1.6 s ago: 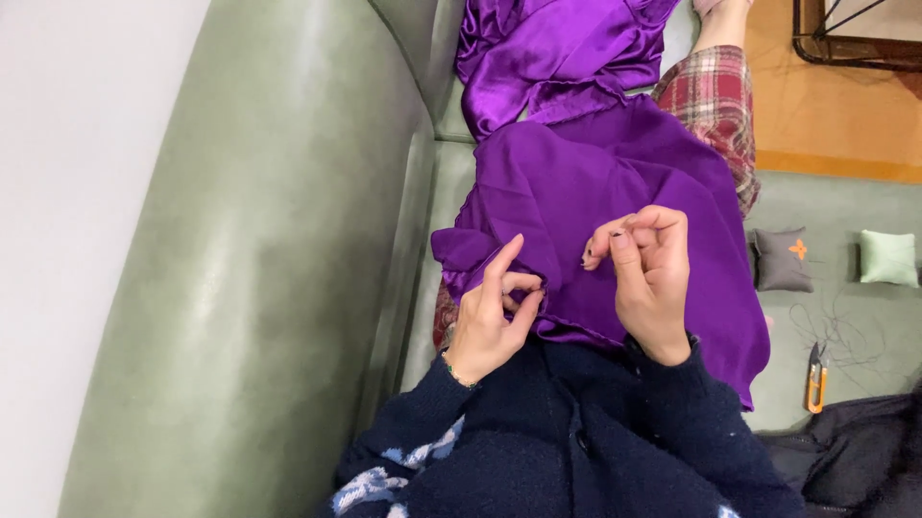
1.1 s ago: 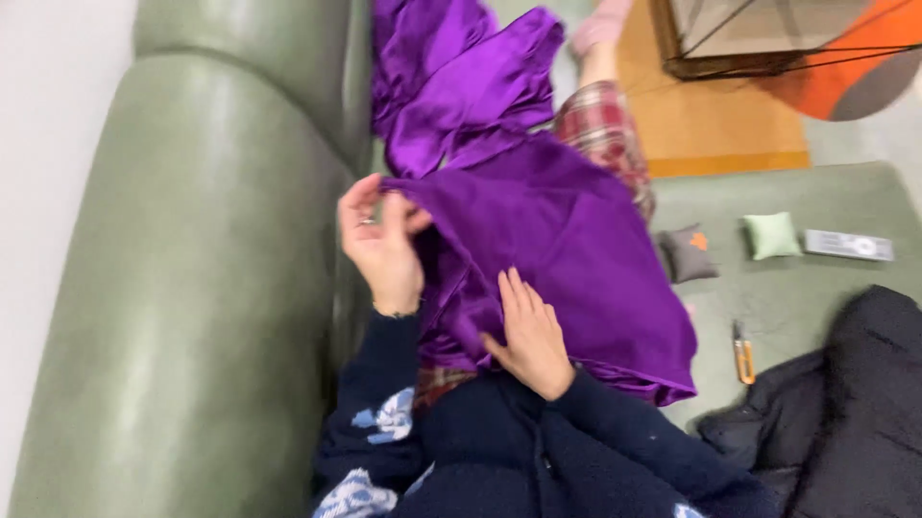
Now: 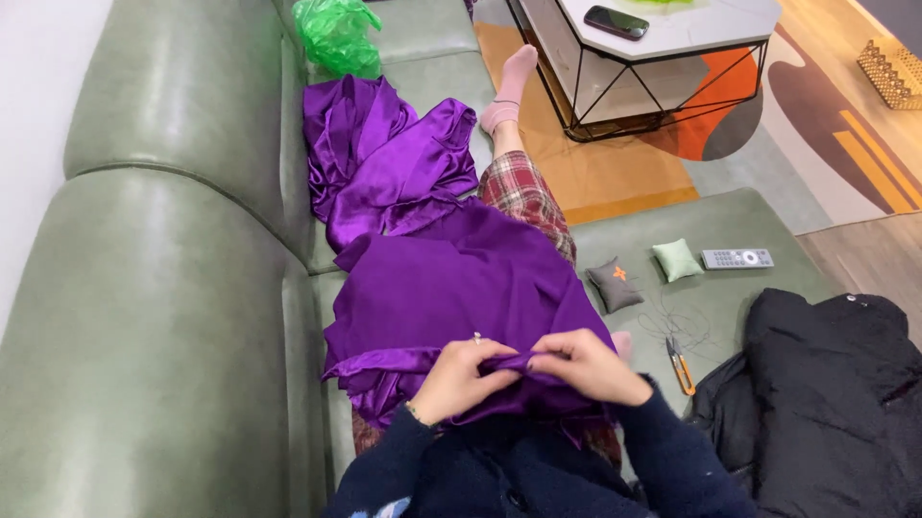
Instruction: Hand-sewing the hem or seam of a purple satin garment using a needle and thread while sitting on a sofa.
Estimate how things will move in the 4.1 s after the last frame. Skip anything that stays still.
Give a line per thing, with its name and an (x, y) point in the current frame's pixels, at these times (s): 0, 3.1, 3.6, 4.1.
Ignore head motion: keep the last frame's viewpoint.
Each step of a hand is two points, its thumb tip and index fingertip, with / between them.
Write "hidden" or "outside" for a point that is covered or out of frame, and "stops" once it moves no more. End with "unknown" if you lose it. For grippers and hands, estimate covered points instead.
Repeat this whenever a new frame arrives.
purple satin garment: (447, 281) (471, 295) (502, 293) (479, 289)
left hand: (514, 376)/(519, 352) (376, 291)/(370, 284) (504, 313)/(518, 276) (511, 325)/(530, 300)
right hand: (529, 363)/(530, 372) outside unknown

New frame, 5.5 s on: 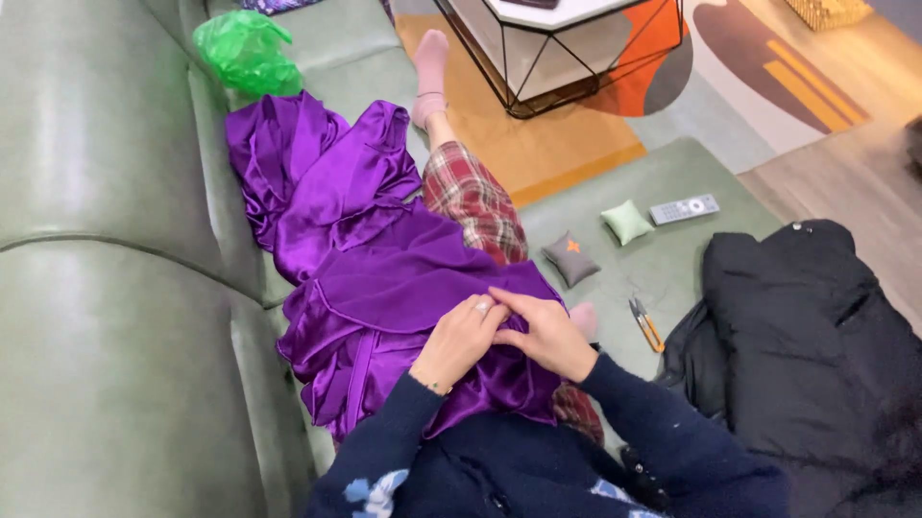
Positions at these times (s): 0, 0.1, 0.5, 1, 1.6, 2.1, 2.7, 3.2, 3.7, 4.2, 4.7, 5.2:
left hand: (498, 314)/(501, 313) (489, 317)/(495, 315) (373, 337)/(392, 318) (318, 345)/(325, 328) (334, 355)/(356, 335) (307, 351)/(319, 335) (311, 355)/(321, 336) (372, 366)/(394, 339) (383, 349)/(386, 340) (382, 360)/(379, 359) (357, 357)/(359, 362) (325, 349)/(330, 371)
right hand: (493, 338)/(488, 287) (500, 326)/(489, 305) (507, 336)/(505, 334) (524, 317)/(529, 287) (471, 347)/(474, 340) (551, 297)/(541, 298) (553, 279)/(562, 244) (453, 337)/(445, 338) (473, 315)/(469, 315) (500, 291)/(497, 287) (516, 278)/(510, 280) (508, 288)/(506, 297)

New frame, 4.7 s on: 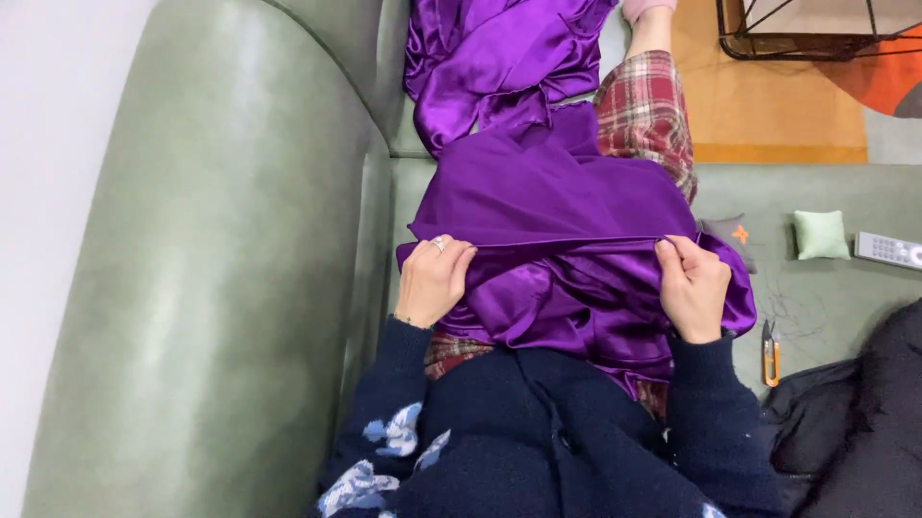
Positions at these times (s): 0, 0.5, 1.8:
left hand: (474, 249)/(471, 254) (444, 227)/(441, 250) (538, 242)/(541, 241)
right hand: (664, 242)/(655, 241) (646, 248)/(639, 257) (602, 298)/(591, 272)

